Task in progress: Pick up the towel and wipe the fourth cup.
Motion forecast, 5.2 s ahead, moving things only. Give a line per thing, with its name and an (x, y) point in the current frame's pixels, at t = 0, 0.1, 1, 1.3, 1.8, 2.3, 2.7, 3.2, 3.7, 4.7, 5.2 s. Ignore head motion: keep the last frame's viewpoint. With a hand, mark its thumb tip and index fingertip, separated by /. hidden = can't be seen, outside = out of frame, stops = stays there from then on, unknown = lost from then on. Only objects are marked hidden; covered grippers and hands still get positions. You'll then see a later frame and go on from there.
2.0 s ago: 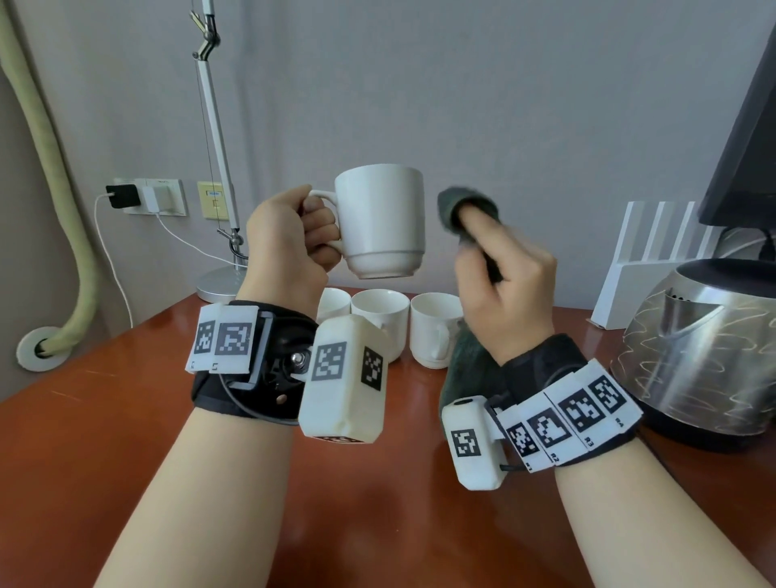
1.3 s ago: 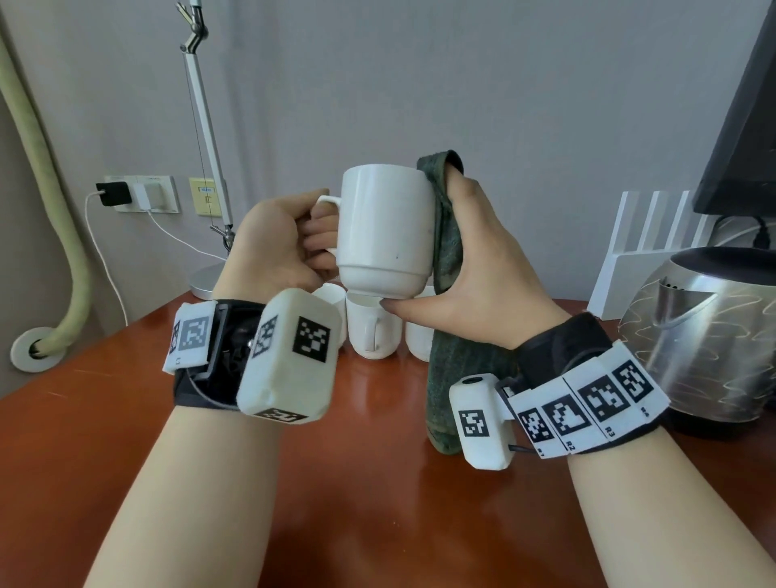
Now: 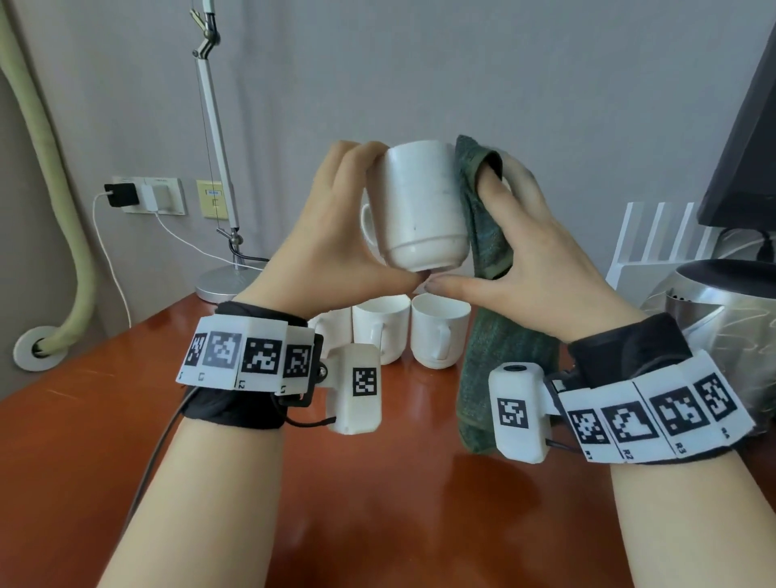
white ceramic cup: (418, 206) (408, 186) (391, 174) (398, 180) (403, 180) (419, 192) (434, 203) (433, 212) (418, 194) (442, 218) (396, 163)
dark green towel: (497, 327) (502, 317) (469, 357) (474, 352) (479, 354) (488, 342) (486, 341) (485, 346) (494, 341) (494, 335) (473, 309)
left hand: (427, 266)/(388, 166) (415, 249)/(367, 149) (400, 227)/(361, 126) (410, 232)/(370, 127) (406, 235)/(369, 134) (415, 245)/(387, 147) (421, 255)/(409, 156) (424, 266)/(413, 166) (419, 252)/(384, 125) (423, 287)/(422, 161) (396, 236)/(354, 123)
right hand: (423, 282)/(463, 154) (433, 253)/(466, 151) (445, 262)/(387, 222) (461, 252)/(415, 211) (466, 259)/(424, 214) (480, 246)/(445, 188) (481, 238)/(448, 170) (473, 244)/(435, 181) (493, 235)/(458, 183) (438, 304)/(479, 173) (451, 241)/(485, 155)

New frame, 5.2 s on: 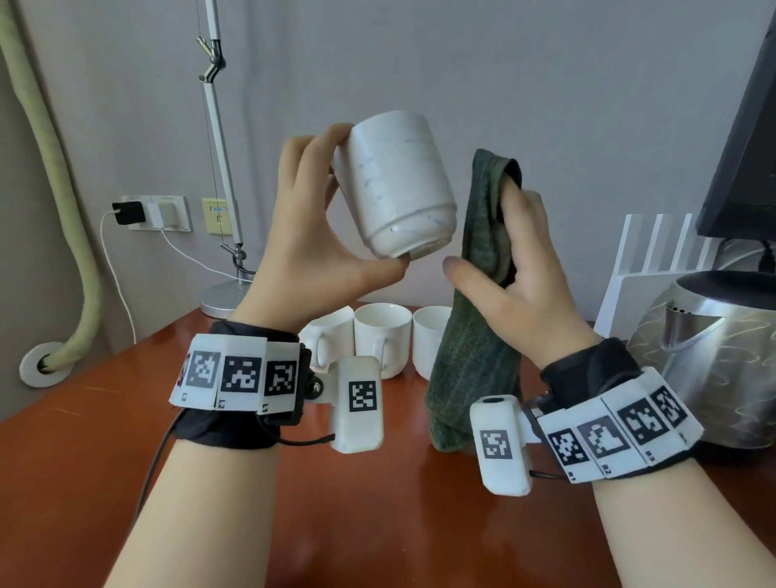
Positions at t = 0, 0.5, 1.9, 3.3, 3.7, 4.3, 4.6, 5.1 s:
white ceramic cup: (395, 184) (387, 179) (387, 178) (404, 220) (406, 208) (407, 192) (413, 199) (396, 187)
dark green towel: (473, 325) (475, 369) (481, 362) (484, 329) (479, 340) (476, 339) (477, 336) (460, 356)
left hand: (396, 254)/(355, 147) (412, 236)/(345, 140) (404, 239)/(348, 142) (390, 217)/(400, 222) (395, 202)/(405, 208) (410, 185)/(420, 214) (421, 190)/(428, 222) (398, 176)/(419, 211)
right hand: (450, 258)/(482, 175) (456, 259)/(402, 218) (476, 254)/(432, 199) (480, 231)/(449, 159) (468, 226)/(422, 182) (478, 235)/(446, 169) (480, 228)/(459, 155) (459, 253)/(434, 195)

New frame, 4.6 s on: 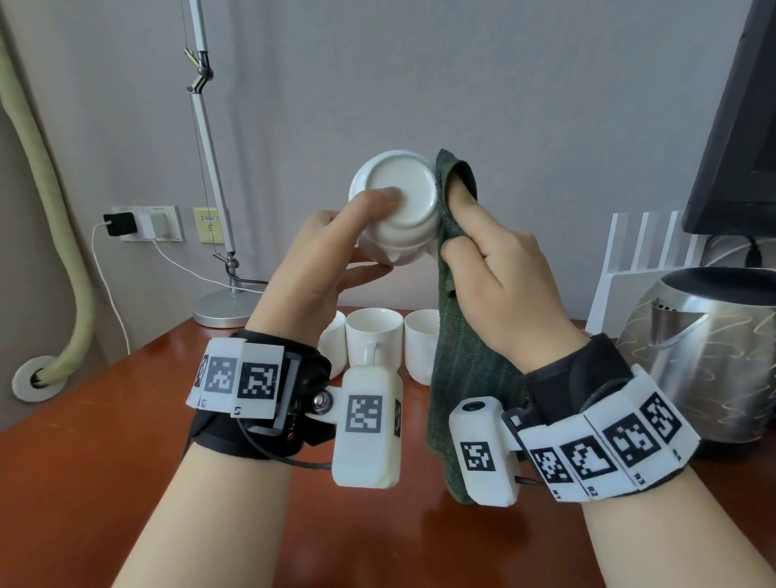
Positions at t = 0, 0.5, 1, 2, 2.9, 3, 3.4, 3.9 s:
white ceramic cup: (395, 206) (379, 194) (383, 228) (390, 204) (384, 206) (394, 210) (392, 211) (402, 221)
dark green towel: (462, 339) (447, 359) (463, 364) (474, 358) (468, 363) (460, 371) (468, 366) (475, 360)
left hand: (402, 197)/(410, 228) (380, 184)/(402, 217) (408, 249)/(368, 189) (411, 260)/(361, 165) (403, 254)/(362, 159) (406, 263)/(368, 165) (404, 264)/(371, 168) (406, 275)/(387, 170)
right hand: (462, 232)/(439, 161) (442, 258)/(417, 201) (450, 255)/(402, 205) (457, 259)/(394, 216) (452, 264)/(399, 230) (440, 270)/(386, 240) (448, 267)/(396, 236) (465, 253)/(419, 215)

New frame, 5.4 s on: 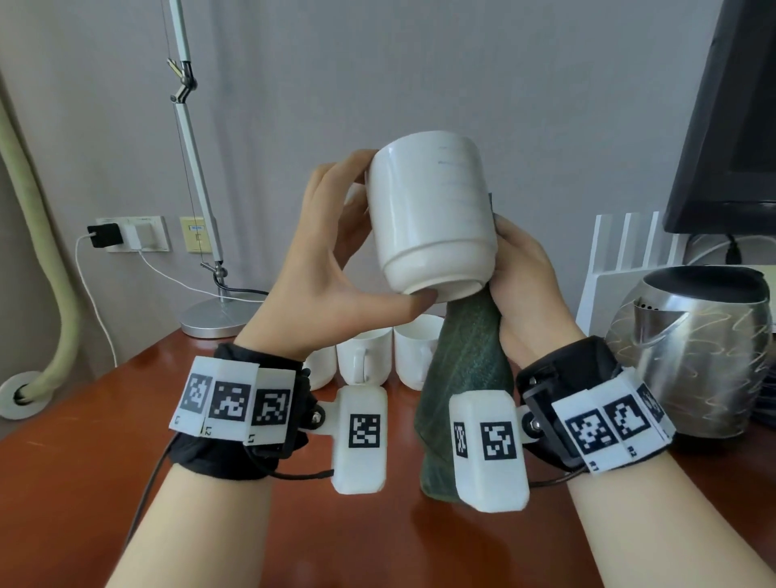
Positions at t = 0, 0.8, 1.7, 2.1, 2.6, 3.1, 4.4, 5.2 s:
white ceramic cup: (430, 215) (398, 216) (359, 213) (356, 217) (340, 211) (344, 213) (363, 219) (390, 236)
dark green towel: (467, 354) (470, 336) (436, 357) (451, 323) (428, 356) (444, 377) (457, 375) (452, 377)
left hand: (432, 287)/(391, 170) (410, 283)/(359, 180) (377, 271)/(325, 177) (373, 271)/(323, 175) (360, 264)/(307, 174) (363, 265)/(312, 175) (372, 269)/(337, 183) (393, 289)/(374, 198)
right hand: (469, 226)/(462, 232) (486, 214)/(471, 192) (428, 254)/(443, 256) (448, 214)/(477, 163) (421, 269)/(396, 194) (424, 278)/(383, 210) (430, 270)/(391, 207) (425, 273)/(372, 222)

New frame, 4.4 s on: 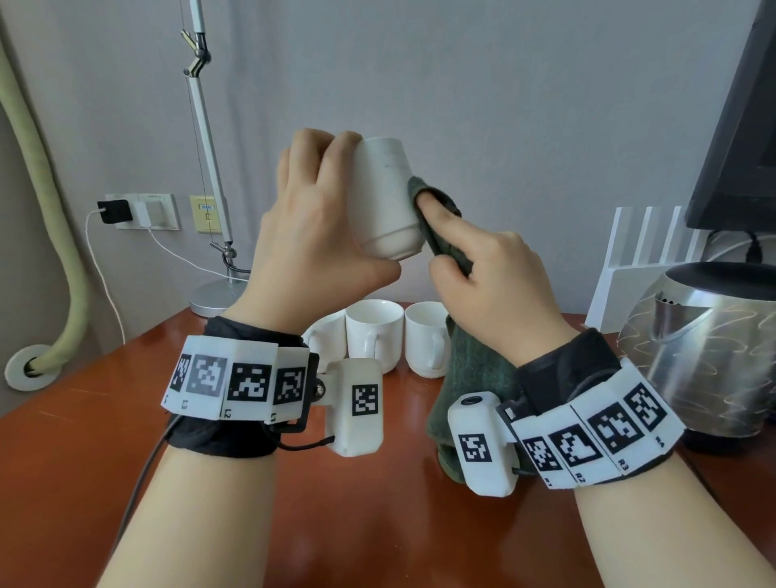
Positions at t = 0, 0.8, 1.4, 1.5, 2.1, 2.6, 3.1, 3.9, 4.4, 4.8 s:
white ceramic cup: (384, 199) (411, 217) (421, 233) (419, 229) (416, 231) (421, 236) (416, 226) (422, 204) (432, 220) (392, 168)
dark green towel: (475, 361) (471, 363) (489, 356) (488, 352) (474, 361) (468, 362) (464, 364) (474, 353) (484, 339) (489, 314)
left hand: (392, 250)/(359, 160) (412, 273)/(396, 177) (423, 296)/(417, 179) (423, 293)/(415, 177) (421, 289)/(411, 178) (426, 299)/(419, 184) (430, 282)/(406, 171) (428, 273)/(394, 142) (422, 288)/(401, 159) (404, 238)/(344, 140)
right hand: (452, 254)/(414, 187) (448, 256)/(395, 202) (470, 245)/(427, 172) (473, 241)/(435, 165) (456, 250)/(413, 187) (468, 239)/(437, 165) (456, 246)/(448, 173) (494, 203)/(480, 253) (514, 180)/(510, 179) (509, 180)/(537, 92)

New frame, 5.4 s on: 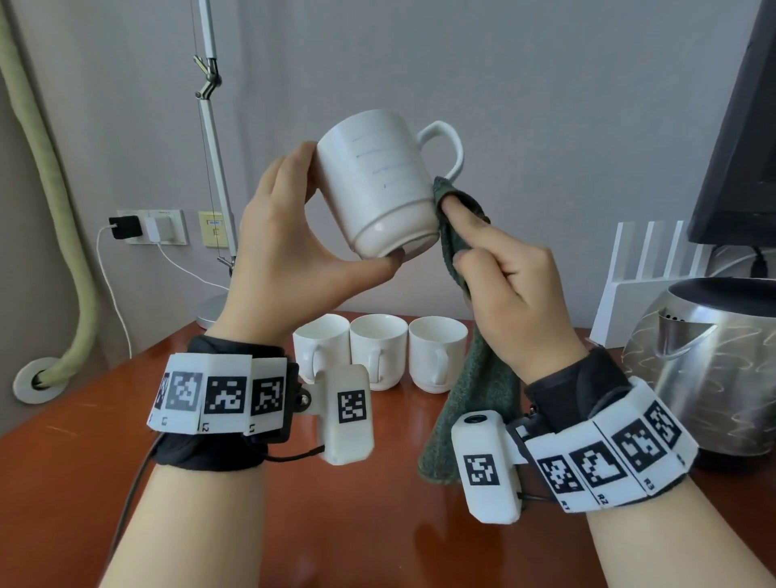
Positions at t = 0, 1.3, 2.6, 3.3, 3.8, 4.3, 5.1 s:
white ceramic cup: (378, 184) (395, 213) (410, 239) (420, 244) (417, 242) (425, 224) (432, 242)
dark green towel: (483, 366) (487, 371) (488, 375) (489, 374) (487, 375) (498, 355) (495, 340)
left hand: (392, 247)/(332, 166) (408, 273)/(358, 178) (418, 299)/(393, 190) (426, 305)/(401, 199) (427, 302)/(398, 197) (423, 291)/(390, 183) (422, 304)/(407, 191)
right hand: (468, 248)/(448, 189) (474, 246)/(429, 194) (473, 253)/(421, 198) (481, 252)/(448, 183) (469, 260)/(420, 205) (537, 227)/(530, 155) (507, 194)/(523, 133)

